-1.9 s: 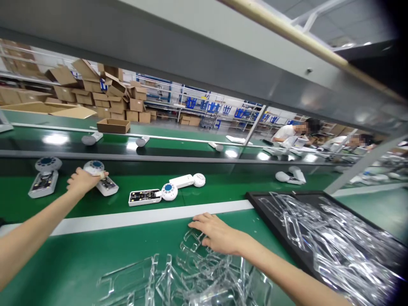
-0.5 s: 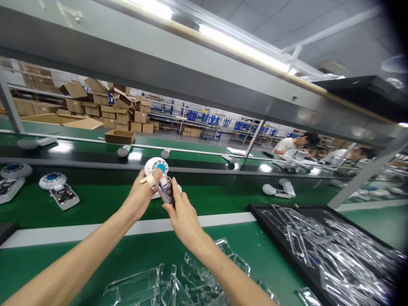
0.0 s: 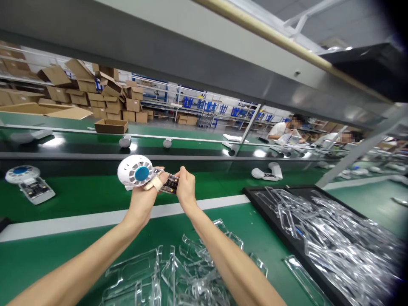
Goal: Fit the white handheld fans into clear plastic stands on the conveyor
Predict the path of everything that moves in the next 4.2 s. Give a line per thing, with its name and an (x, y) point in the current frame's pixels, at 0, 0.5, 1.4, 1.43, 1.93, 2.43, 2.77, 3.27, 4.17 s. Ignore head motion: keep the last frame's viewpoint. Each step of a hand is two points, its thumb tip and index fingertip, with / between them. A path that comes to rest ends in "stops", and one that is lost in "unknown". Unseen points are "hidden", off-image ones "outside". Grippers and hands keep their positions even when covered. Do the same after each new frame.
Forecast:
white handheld fan: (148, 175) (109, 178) (40, 184) (40, 184) (40, 184) hidden hidden hidden hidden
white handheld fan: (174, 176) (174, 176) (132, 171) (136, 171) (187, 172) (192, 175) (223, 179) (179, 176) (159, 175)
white handheld fan: (263, 175) (263, 175) (263, 175) (263, 175) (263, 175) (263, 175) (263, 175) (263, 175) (251, 175)
clear plastic stand: (166, 182) (115, 187) (46, 193) (46, 193) hidden hidden hidden hidden hidden
clear plastic stand: hidden (206, 229) (205, 201) (202, 197) (188, 184) (207, 187) (250, 192) (178, 182) (160, 181)
clear plastic stand: (305, 279) (305, 279) (305, 279) (305, 279) (305, 279) (305, 279) (305, 279) (301, 274) (256, 215)
right hand: (183, 166)/(170, 179) (213, 233)/(201, 221) (197, 193)/(191, 194) (195, 193)/(189, 190) (180, 190)/(184, 171) (198, 186)/(197, 172) (235, 172)/(221, 183) (317, 299)/(307, 290) (251, 222)/(236, 209)

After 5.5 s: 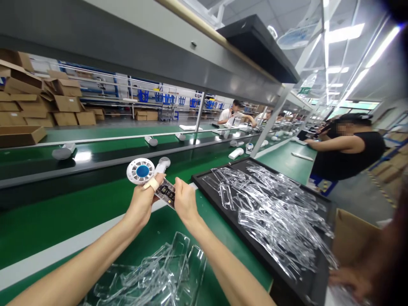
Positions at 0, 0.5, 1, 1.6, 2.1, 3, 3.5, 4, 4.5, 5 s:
white handheld fan: (152, 180) (105, 182) outside stops
white handheld fan: (162, 167) (162, 167) (144, 174) (132, 164) (123, 169) hidden hidden hidden hidden hidden
clear plastic stand: (166, 191) (108, 188) outside stops
bunch of clear plastic stands: hidden hidden (259, 217) (256, 208) (188, 202) (163, 223) (170, 222) stops
clear plastic stand: hidden hidden hidden hidden hidden hidden (90, 220) (85, 213) outside outside
left hand: (168, 173)/(166, 176) (120, 164)/(97, 163) (155, 177)/(141, 166) (140, 162)/(134, 154) (130, 146)/(136, 150) (105, 148)/(115, 152) (49, 162)/(63, 163) outside/(19, 166) outside outside
right hand: (176, 177)/(169, 190) (267, 243)/(275, 216) (269, 233)/(264, 205) (264, 220)/(259, 196) (203, 218)/(197, 185) (173, 216)/(163, 202) (119, 238)/(89, 232) (103, 219)/(104, 216) (32, 209)/(54, 181) (29, 223)/(51, 184)

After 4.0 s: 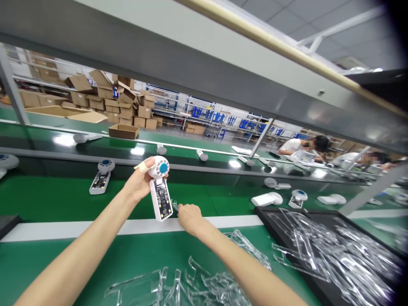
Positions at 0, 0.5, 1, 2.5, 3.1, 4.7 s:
white handheld fan: (161, 187) (123, 180) (145, 179) (158, 181) (152, 183) (152, 183)
white handheld fan: (267, 200) (267, 200) (267, 200) (267, 200) (214, 197) (197, 182)
clear plastic stand: (176, 207) (162, 191) (157, 193) (153, 193) (150, 189) (150, 189)
clear plastic stand: hidden hidden hidden hidden (237, 242) (197, 199)
left hand: (156, 158)/(158, 160) (151, 153)/(154, 156) (152, 156)/(157, 158) (173, 170)/(169, 170) (232, 206)/(227, 193) (224, 184)/(218, 183)
right hand: (179, 216)/(178, 214) (166, 193)/(171, 177) (161, 202)/(169, 178) (248, 244)/(246, 240) (264, 240)/(248, 225) (214, 211)/(215, 186)

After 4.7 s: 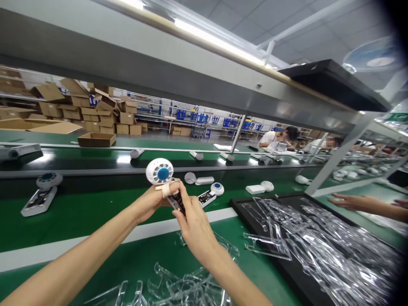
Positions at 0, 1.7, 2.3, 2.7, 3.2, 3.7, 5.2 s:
white handheld fan: (166, 183) (79, 190) (79, 190) (79, 190) (79, 190) (79, 190) hidden
white handheld fan: (210, 195) (210, 195) (210, 195) (210, 195) (210, 195) (210, 195) (90, 209)
white handheld fan: (199, 179) (169, 172) (128, 182) (119, 191) (115, 183) (109, 180) (71, 193)
clear plastic stand: (176, 200) (77, 199) (77, 199) (77, 199) (77, 199) (77, 199) hidden
clear plastic stand: hidden (182, 237) (167, 246) (170, 227) (119, 198) (101, 197) (67, 203)
left hand: (179, 180)/(180, 180) (172, 168)/(166, 160) (126, 158)/(128, 156) (119, 165)/(125, 162) (122, 169)/(124, 160) (117, 164)/(114, 155) (118, 198)/(110, 186)
right hand: (176, 209)/(179, 184) (189, 259)/(188, 250) (183, 262)/(180, 250) (191, 244)/(178, 228) (132, 209)/(140, 187) (123, 212)/(135, 184) (208, 255)/(207, 241)

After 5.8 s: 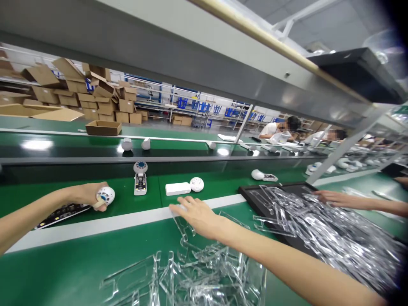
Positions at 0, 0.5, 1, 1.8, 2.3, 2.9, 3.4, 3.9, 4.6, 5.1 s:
white handheld fan: (86, 204) (143, 182) (176, 174) (203, 173) (187, 172) (133, 181) stops
white handheld fan: (185, 186) (185, 186) (185, 186) (185, 186) (185, 186) (119, 200) (108, 191) (173, 178) (186, 163) (189, 176)
clear plastic stand: (182, 221) (171, 179) (191, 184) (228, 181) (195, 178) (135, 188) stops
clear plastic stand: hidden hidden hidden hidden (224, 220) (204, 226) (205, 206) (198, 182) (207, 175) (219, 187)
left hand: (106, 210)/(109, 196) (143, 156)/(143, 159) (180, 160)/(169, 157) (205, 173)/(196, 170) (179, 169)/(172, 171) (133, 204)/(140, 186) (132, 179)/(130, 170) (154, 142)/(175, 145) (183, 156)/(192, 159) (200, 172)/(195, 168)
right hand: (194, 222)/(171, 208) (175, 194)/(176, 176) (173, 197)/(179, 177) (213, 169)/(201, 182) (215, 231)/(216, 220) (193, 211)/(195, 202) (203, 214)/(194, 201) (186, 190)/(183, 171) (185, 188)/(193, 163) (213, 175)/(200, 185)

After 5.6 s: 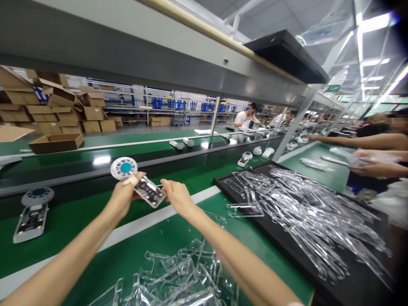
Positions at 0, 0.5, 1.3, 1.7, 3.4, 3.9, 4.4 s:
white handheld fan: (137, 180) (110, 189) (36, 215) (36, 215) hidden hidden hidden
white handheld fan: (211, 169) (211, 169) (161, 190) (160, 187) (156, 181) stops
white handheld fan: (245, 158) (245, 158) (245, 158) (245, 158) (217, 170) (212, 173) (182, 149)
clear plastic stand: (150, 191) (124, 199) (38, 225) (38, 225) hidden hidden hidden
clear plastic stand: (215, 220) (208, 212) (172, 195) (166, 198) (159, 185) (159, 185) hidden
clear plastic stand: hidden hidden hidden hidden (242, 225) (226, 263) outside
right hand: (171, 178)/(168, 192) (201, 210)/(205, 205) (175, 200)/(177, 181) (170, 205)/(172, 183) (247, 220)/(235, 218) unknown

